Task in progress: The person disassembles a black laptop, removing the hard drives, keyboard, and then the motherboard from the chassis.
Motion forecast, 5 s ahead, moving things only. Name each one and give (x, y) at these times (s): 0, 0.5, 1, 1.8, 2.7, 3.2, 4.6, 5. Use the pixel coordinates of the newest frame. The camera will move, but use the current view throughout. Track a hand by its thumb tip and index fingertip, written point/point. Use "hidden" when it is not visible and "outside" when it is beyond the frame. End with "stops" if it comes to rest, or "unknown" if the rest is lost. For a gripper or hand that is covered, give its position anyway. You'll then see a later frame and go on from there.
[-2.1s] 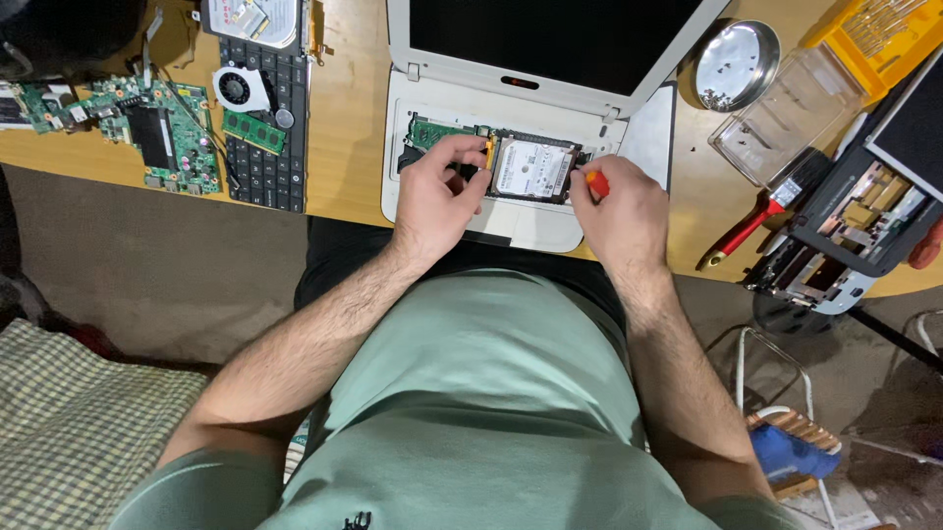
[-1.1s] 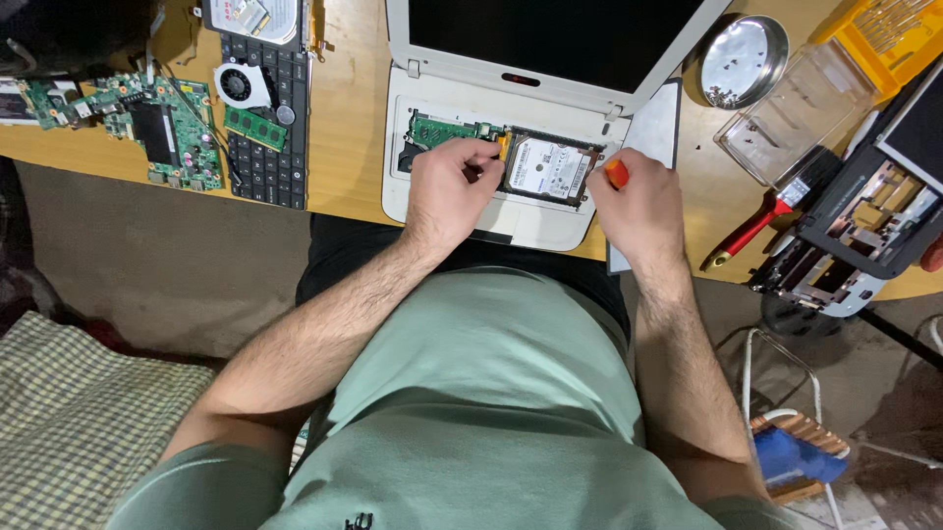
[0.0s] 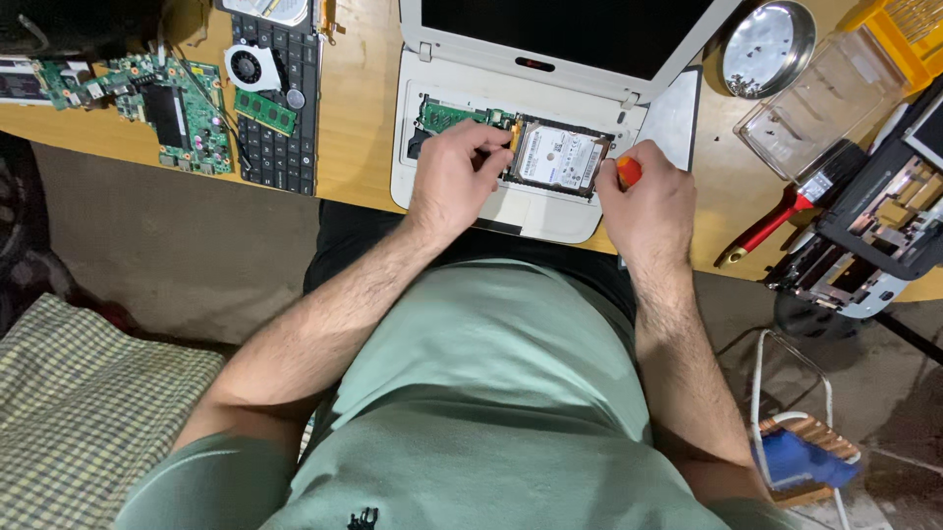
left hand: (506, 161)/(510, 142) (506, 174)/(513, 142) (518, 188)/(512, 145) (516, 188)/(511, 144) (515, 179)/(536, 122) (517, 191)/(535, 123) (511, 185)/(495, 191) (510, 184)/(495, 190)
right hand: (614, 171)/(622, 181) (613, 170)/(624, 180) (616, 173)/(622, 188) (611, 168)/(618, 187) (604, 166)/(621, 145) (580, 193)/(606, 140) (614, 163)/(616, 187) (619, 166)/(623, 184)

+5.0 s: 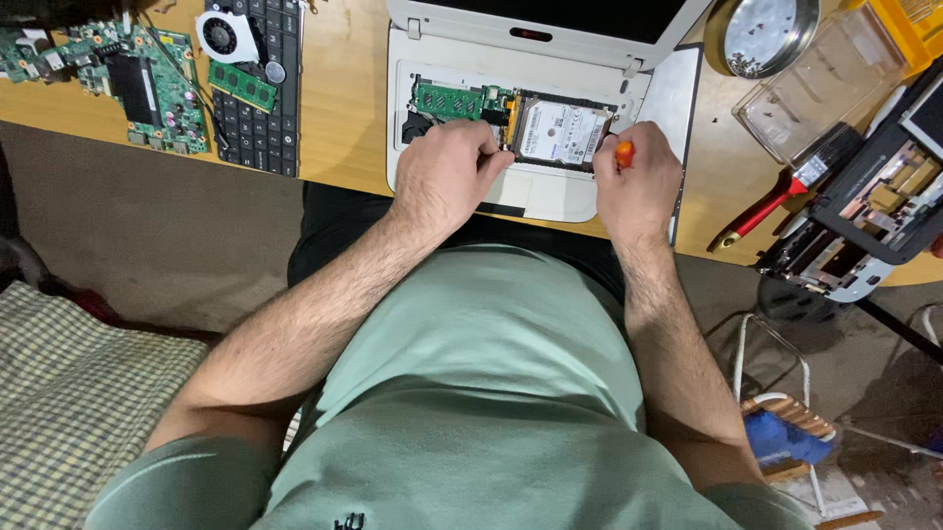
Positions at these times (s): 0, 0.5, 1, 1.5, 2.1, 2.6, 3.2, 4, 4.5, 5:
hard drive with white label in black caddy: (561, 131) (563, 132) (568, 134) (566, 134) (567, 134) (568, 134) (582, 152) (570, 174) (624, 158) (559, 142)
orange-handled screwdriver: (623, 153) (628, 153) (636, 152) (633, 150) (646, 146) (631, 147) (652, 159) (629, 183) (677, 169) (599, 145)
left hand: (505, 163)/(489, 169) (507, 166)/(494, 161) (535, 143)/(578, 116) (557, 135)/(572, 117) (534, 185)/(580, 101) (539, 195)/(571, 96) (563, 211)/(568, 82) (521, 183)/(527, 174) (492, 217)/(500, 186) (488, 220)/(499, 179)
right hand: (616, 146)/(620, 165) (619, 144)/(623, 165) (607, 147)/(638, 175) (604, 150)/(640, 171) (606, 155)/(617, 167) (616, 143)/(619, 170) (610, 156)/(635, 126) (563, 218)/(611, 146) (620, 204)/(670, 139) (573, 181)/(589, 115)

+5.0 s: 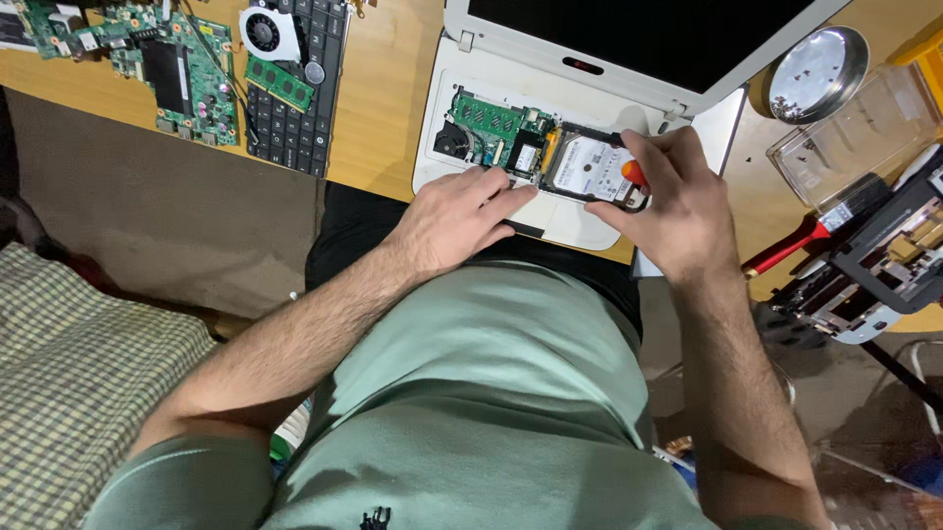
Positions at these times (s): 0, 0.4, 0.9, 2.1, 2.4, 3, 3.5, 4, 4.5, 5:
left hand: (514, 237)/(530, 197) (513, 235)/(533, 197) (512, 236)/(538, 192) (509, 236)/(529, 193) (510, 236)/(529, 192) (506, 237)/(526, 191) (506, 234)/(526, 182) (537, 212)/(545, 158) (530, 200)/(550, 164) (530, 205)/(551, 159)

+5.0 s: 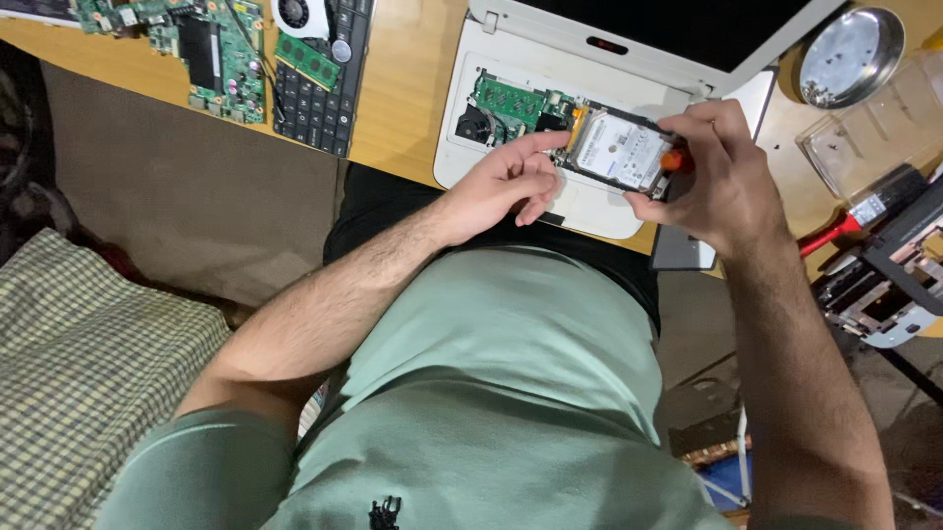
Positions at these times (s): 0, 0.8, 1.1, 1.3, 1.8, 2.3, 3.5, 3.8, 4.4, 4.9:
orange-handled screwdriver: (675, 160) (659, 161) (659, 158) (664, 157) (667, 163) (658, 147) (645, 145) (641, 146) (632, 148) (630, 144)
left hand: (551, 187)/(573, 142) (544, 188)/(567, 147) (546, 190)/(567, 150) (546, 188)/(566, 147) (543, 196)/(565, 149) (543, 192)/(565, 145) (546, 190)/(564, 148) (549, 180)/(562, 144) (546, 189)/(553, 142) (519, 215)/(550, 169)
right hand: (632, 202)/(669, 130) (627, 203)/(659, 131) (628, 205)/(656, 131) (626, 201)/(656, 128) (624, 202)/(652, 126) (615, 200)/(662, 120) (614, 198)/(648, 125) (612, 191)/(626, 122) (607, 192)/(622, 119) (606, 193)/(619, 121)

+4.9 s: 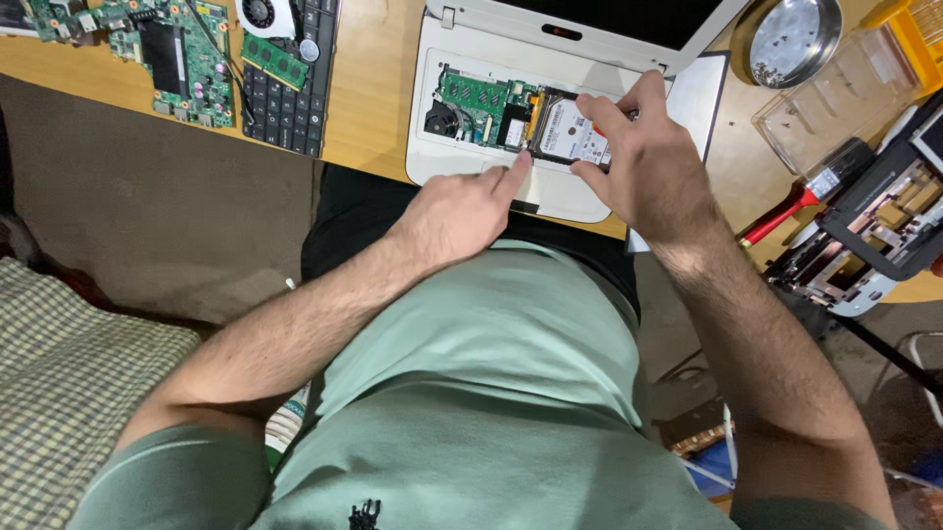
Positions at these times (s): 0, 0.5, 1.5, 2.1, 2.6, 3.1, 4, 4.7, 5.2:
orange-handled screwdriver: (598, 130) hidden hidden hidden hidden (596, 135) (566, 159) (632, 160) (628, 148)
left hand: (496, 206)/(523, 159) (491, 204)/(527, 159) (500, 202)/(527, 158) (503, 197)/(520, 144) (503, 189)/(524, 143) (519, 151)/(516, 151) (510, 162)/(512, 158) (506, 171)/(504, 163) (519, 163)/(527, 134)
right hand: (579, 179)/(586, 107) (578, 171)/(587, 107) (575, 171)/(586, 105) (575, 174)/(586, 109) (574, 171)/(587, 107) (568, 168)/(588, 136) (546, 164)/(568, 160) (592, 157)/(632, 155) (629, 143)/(624, 171)

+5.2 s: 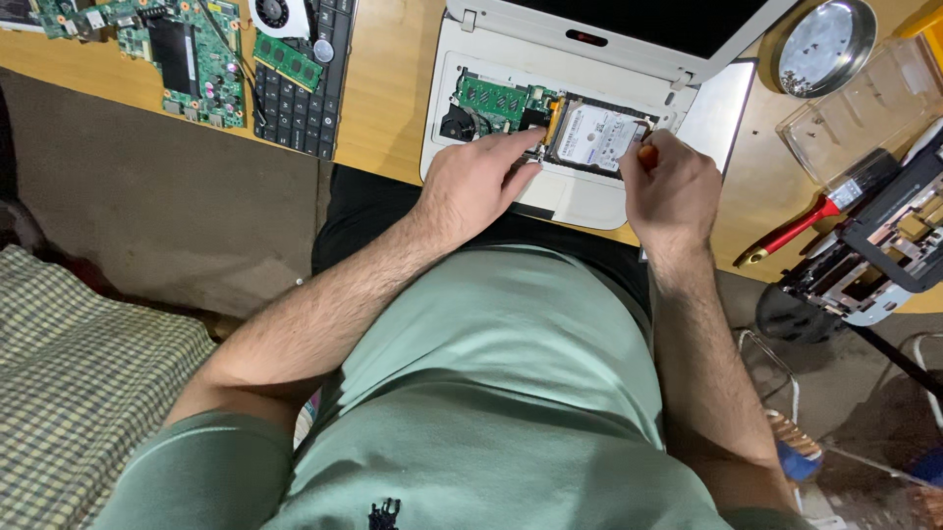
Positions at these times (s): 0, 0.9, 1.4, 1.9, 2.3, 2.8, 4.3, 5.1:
orange-handled screwdriver: (647, 155) (651, 166) (653, 156) (662, 165) (665, 167) (666, 160) (662, 150) (665, 150)
left hand: (536, 170)/(545, 140) (539, 146)/(533, 150) (541, 144)/(533, 148) (539, 145)/(532, 150) (541, 141)/(533, 146) (539, 141)/(534, 149) (520, 182)/(528, 177) (521, 183)/(524, 171)
right hand: (648, 150)/(642, 178) (638, 155)/(640, 183) (648, 158)/(637, 171) (650, 157)/(635, 175) (652, 153)/(636, 172) (633, 157)/(645, 150) (627, 144)/(649, 145) (631, 145)/(646, 147)

